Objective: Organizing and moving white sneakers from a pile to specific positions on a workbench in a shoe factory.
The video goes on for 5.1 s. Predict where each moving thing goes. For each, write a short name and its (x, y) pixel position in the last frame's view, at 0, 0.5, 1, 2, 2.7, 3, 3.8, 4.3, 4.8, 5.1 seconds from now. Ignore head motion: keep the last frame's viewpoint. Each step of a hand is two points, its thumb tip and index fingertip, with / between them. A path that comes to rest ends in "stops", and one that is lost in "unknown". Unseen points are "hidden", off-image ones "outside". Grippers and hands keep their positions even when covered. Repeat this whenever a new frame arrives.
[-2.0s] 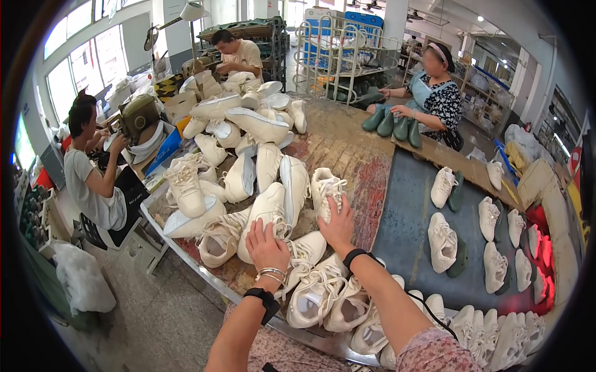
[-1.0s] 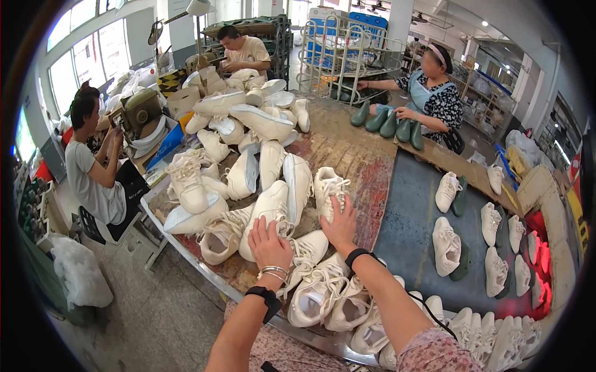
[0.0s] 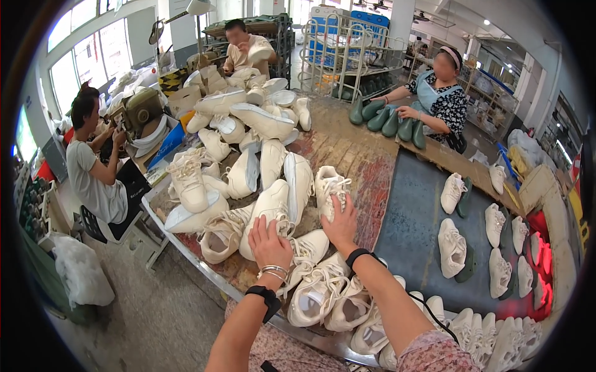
white lace-up sneaker: (332, 191) (332, 191) (332, 191) (332, 191) (332, 191) (332, 191) (332, 191) (332, 191) (358, 180) (421, 178)

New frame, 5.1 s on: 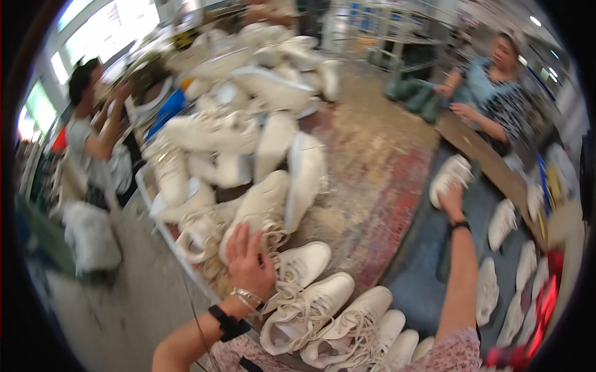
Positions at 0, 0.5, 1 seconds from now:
right hand: (438, 194)/(450, 177) (364, 151)/(365, 141) (235, 152)/(250, 139)

